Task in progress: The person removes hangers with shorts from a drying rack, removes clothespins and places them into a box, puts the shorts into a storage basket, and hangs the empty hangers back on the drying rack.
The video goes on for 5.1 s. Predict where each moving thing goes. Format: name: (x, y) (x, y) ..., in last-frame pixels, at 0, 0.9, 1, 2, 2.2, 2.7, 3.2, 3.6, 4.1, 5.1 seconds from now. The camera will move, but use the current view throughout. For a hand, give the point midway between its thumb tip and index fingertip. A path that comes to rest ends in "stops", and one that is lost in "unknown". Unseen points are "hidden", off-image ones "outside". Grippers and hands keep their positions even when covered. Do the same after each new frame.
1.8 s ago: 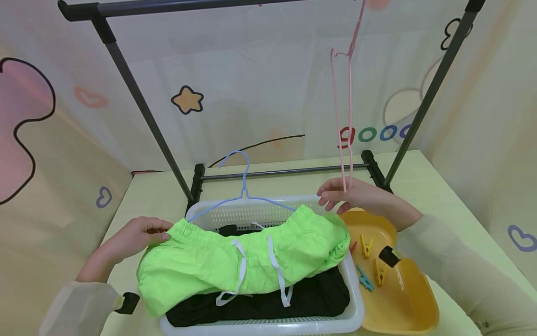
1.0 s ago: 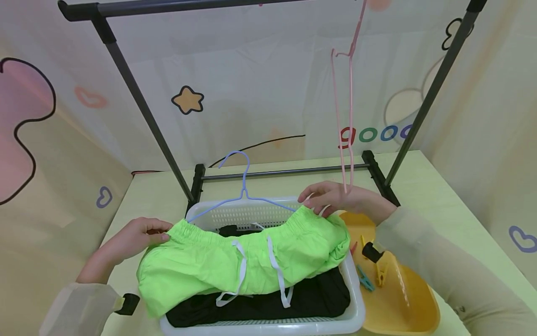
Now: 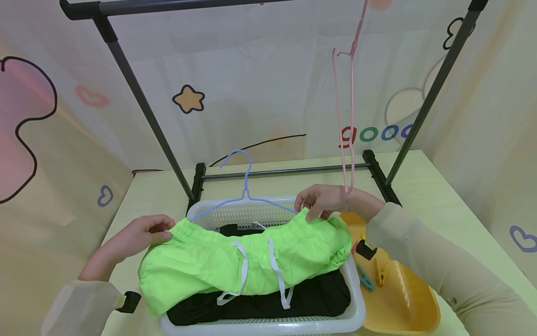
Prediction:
blue wire hanger: (247, 199) (250, 202) (250, 202) (244, 204) (243, 204) (239, 205) (227, 205) (224, 204) (220, 202) (219, 201)
left hand: (184, 228) (202, 220) (204, 220) (229, 208) (232, 210) (227, 211) (216, 209) (213, 208) (211, 206) (209, 205)
right hand: (302, 214) (308, 217) (308, 217) (305, 220) (305, 220) (311, 222) (327, 224) (332, 225) (338, 228) (325, 233)

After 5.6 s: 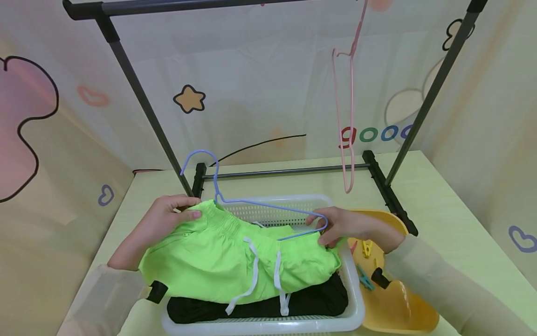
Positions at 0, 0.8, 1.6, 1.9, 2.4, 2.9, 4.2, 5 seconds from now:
blue wire hanger: (220, 201) (220, 209) (222, 209) (224, 208) (230, 207) (240, 209) (280, 214) (306, 208)
left hand: (210, 205) (208, 211) (209, 211) (213, 210) (217, 210) (226, 210) (223, 212) (217, 213)
right hand: (312, 230) (298, 246) (304, 239) (302, 230) (304, 230) (306, 229) (348, 223) (372, 214)

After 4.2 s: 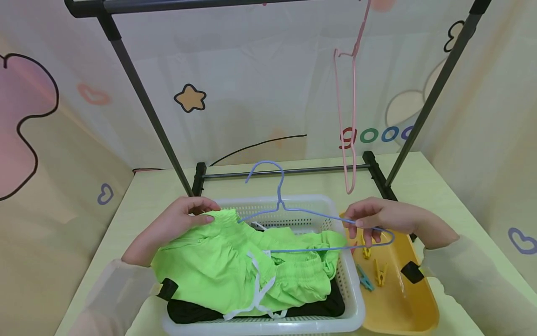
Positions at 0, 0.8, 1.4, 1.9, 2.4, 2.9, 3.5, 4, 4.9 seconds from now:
blue wire hanger: (281, 214) (307, 209) (324, 206) (341, 204) (364, 191) (378, 175) (393, 145) (399, 128) (422, 94)
left hand: (223, 211) (217, 213) (215, 213) (214, 213) (215, 214) (216, 214) (214, 214) (209, 214) (193, 213)
right hand: (349, 224) (373, 215) (386, 210) (401, 209) (420, 202) (433, 195) (440, 178) (441, 169) (461, 146)

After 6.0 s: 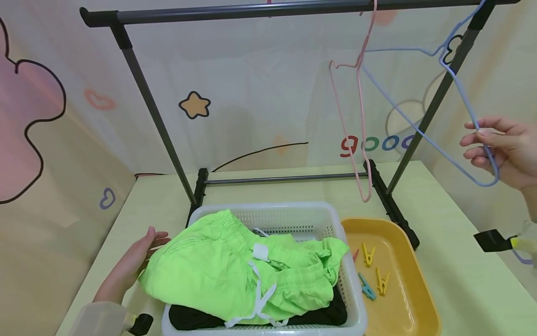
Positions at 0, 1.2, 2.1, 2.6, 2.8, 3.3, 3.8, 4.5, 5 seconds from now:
neon green shorts: (244, 269) (245, 269) (247, 269) (254, 269) (256, 269) (256, 269) (256, 269) (256, 271) (258, 274)
blue wire hanger: (436, 82) (422, 89) (429, 90) stops
left hand: (171, 226) (170, 237) (176, 221) (205, 221) (215, 226) (235, 239) (251, 252) (259, 262) (266, 273)
right hand: (461, 132) (458, 149) (389, 185) (363, 195) (352, 202) (327, 221) (306, 245) (294, 274) unknown

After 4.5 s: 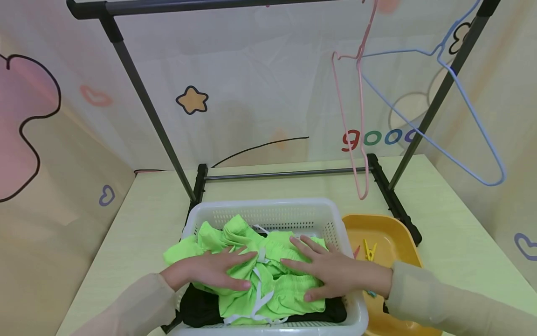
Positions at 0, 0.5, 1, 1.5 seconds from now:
left hand: (258, 260) (265, 270) (274, 278) (274, 275)

